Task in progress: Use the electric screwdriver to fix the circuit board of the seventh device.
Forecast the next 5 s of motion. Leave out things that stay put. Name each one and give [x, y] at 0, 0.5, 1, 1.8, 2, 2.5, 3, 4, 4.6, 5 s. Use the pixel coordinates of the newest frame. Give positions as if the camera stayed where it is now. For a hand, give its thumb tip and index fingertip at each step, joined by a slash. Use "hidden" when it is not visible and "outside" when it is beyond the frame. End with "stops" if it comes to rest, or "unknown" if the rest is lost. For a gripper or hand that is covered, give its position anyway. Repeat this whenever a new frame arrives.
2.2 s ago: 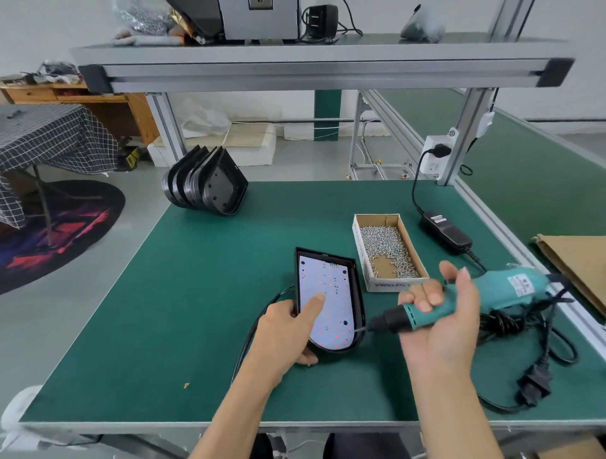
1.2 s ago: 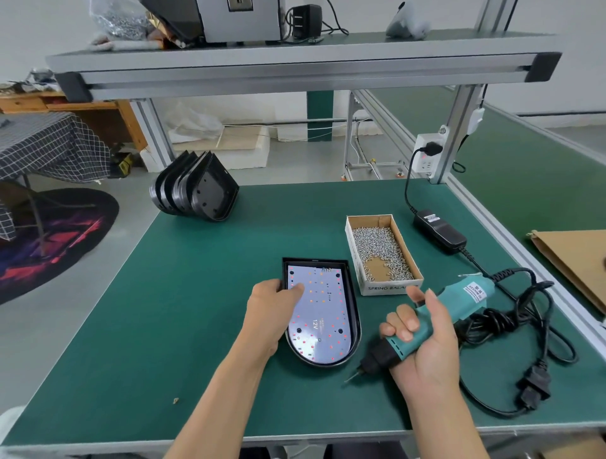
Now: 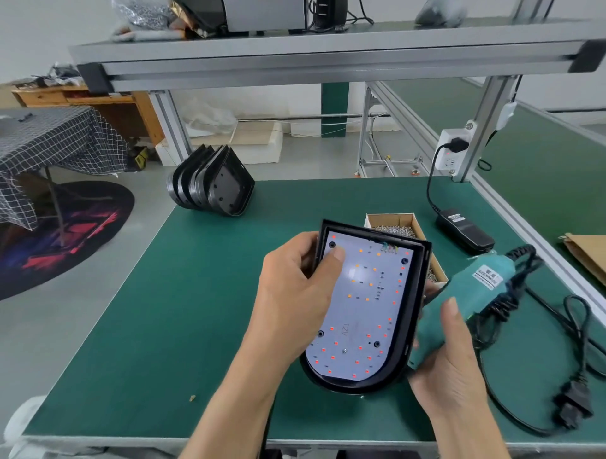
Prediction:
teal electric screwdriver: [450, 308] [477, 311] [473, 315] [473, 316] [468, 317] [461, 306] [454, 299] [452, 293] [447, 283] [440, 288]
black housing with white LED circuit board: [363, 308] [378, 308] [371, 316] [372, 317] [365, 323] [362, 337] [359, 336] [334, 320] [341, 313] [341, 314]
left hand: [338, 248]/[336, 264] [350, 246]/[356, 244] [342, 247]/[346, 264] [340, 247]/[349, 271] [337, 252]/[344, 266] [338, 266]/[332, 300] [333, 272]/[332, 289] [306, 285]/[304, 295] [317, 299]/[317, 293] [317, 298]/[315, 293]
right hand: [440, 292]/[414, 282] [417, 310]/[435, 274] [413, 318]/[428, 287] [410, 317]/[423, 292] [404, 321]/[415, 292] [403, 301]/[404, 303] [396, 299]/[408, 314] [488, 265]/[422, 270] [403, 263]/[402, 269] [396, 270]/[398, 280]

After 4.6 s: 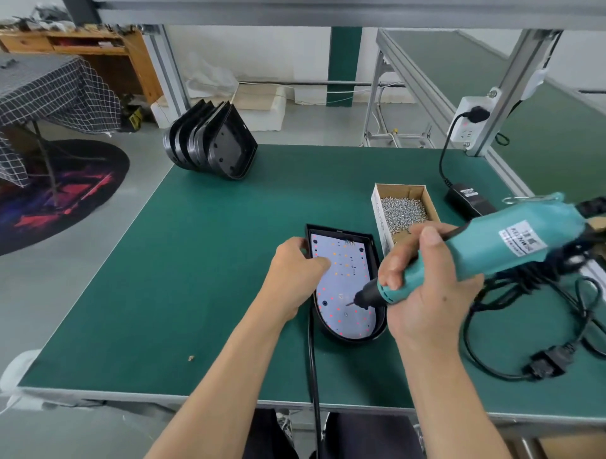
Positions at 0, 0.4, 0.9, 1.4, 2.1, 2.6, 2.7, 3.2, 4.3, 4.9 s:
teal electric screwdriver: [469, 254] [459, 258] [446, 247] [448, 245] [458, 253] [504, 258] [510, 258] [461, 288] [445, 295] [443, 305]
black housing with white LED circuit board: [345, 283] [344, 283] [343, 283] [343, 283] [343, 283] [343, 285] [342, 285] [340, 283] [350, 276] [354, 294]
left hand: [322, 267]/[321, 261] [320, 267]/[319, 261] [320, 266]/[319, 261] [321, 265]/[320, 262] [323, 250]/[322, 254] [319, 253]/[317, 256] [316, 253]/[316, 254] [317, 244]/[317, 247] [324, 225]/[330, 230] [337, 233]/[340, 246]
right hand: [422, 231]/[420, 237] [413, 238]/[415, 249] [401, 229]/[404, 240] [399, 228]/[406, 242] [411, 233]/[407, 244] [483, 225]/[453, 237] [522, 226]/[483, 230] [445, 270]/[446, 277] [440, 277]/[466, 296] [340, 228]/[321, 227]

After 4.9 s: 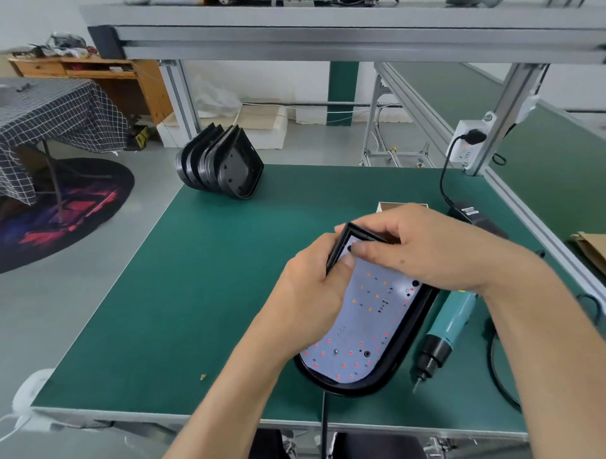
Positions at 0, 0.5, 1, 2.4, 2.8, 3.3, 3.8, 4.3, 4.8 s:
black housing with white LED circuit board: [365, 312] [363, 313] [363, 316] [363, 335] [369, 345] [368, 343] [366, 337] [359, 321] [360, 310]
left hand: [347, 252]/[351, 265] [353, 258]/[366, 264] [355, 264]/[361, 268] [354, 273]/[360, 292] [357, 279]/[350, 291] [359, 277]/[348, 293] [352, 299]/[364, 289] [336, 290]/[347, 283] [335, 291]/[336, 278]
right hand: [351, 248]/[332, 247] [356, 252]/[333, 244] [357, 258]/[335, 241] [353, 260]/[339, 270] [357, 270]/[345, 276] [358, 274]/[343, 273] [360, 276]/[343, 272] [374, 262]/[372, 232] [441, 290]/[472, 328]

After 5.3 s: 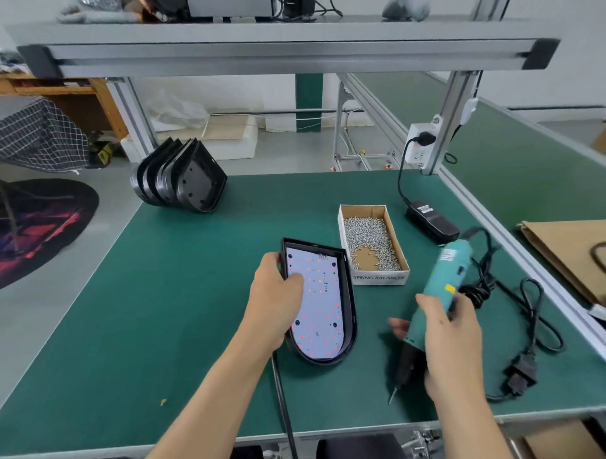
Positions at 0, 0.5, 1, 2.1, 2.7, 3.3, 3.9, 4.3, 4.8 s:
teal electric screwdriver: [435, 303] [434, 299] [443, 299] [374, 297] [376, 297] [385, 299] [379, 306] [383, 307] [377, 306]
left hand: [292, 274]/[296, 262] [295, 275]/[301, 272] [297, 279]/[300, 275] [309, 287]/[307, 277] [309, 286]/[308, 277] [309, 286]/[309, 277] [306, 287]/[307, 278] [303, 287]/[301, 280] [302, 288]/[299, 281]
right hand: [422, 295]/[425, 297] [470, 274]/[418, 278] [490, 270]/[421, 269] [363, 269]/[360, 266] [363, 269]/[359, 269] [365, 271]/[362, 269] [364, 273]/[364, 275] [372, 273]/[370, 274] [366, 273]/[370, 279]

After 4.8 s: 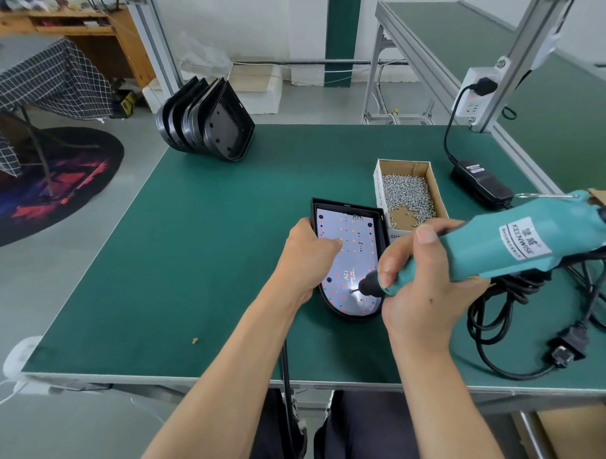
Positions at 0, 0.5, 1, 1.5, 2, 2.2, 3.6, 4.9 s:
teal electric screwdriver: [478, 248] [474, 244] [467, 240] [503, 266] [533, 288] [528, 289] hidden hidden
left hand: [335, 244]/[331, 236] [334, 244]/[332, 238] [333, 244]/[331, 238] [334, 247]/[337, 243] [347, 188]/[338, 187] [414, 199]/[418, 202] unknown
right hand: [421, 226]/[427, 232] [415, 224]/[420, 231] [410, 219]/[412, 225] unknown

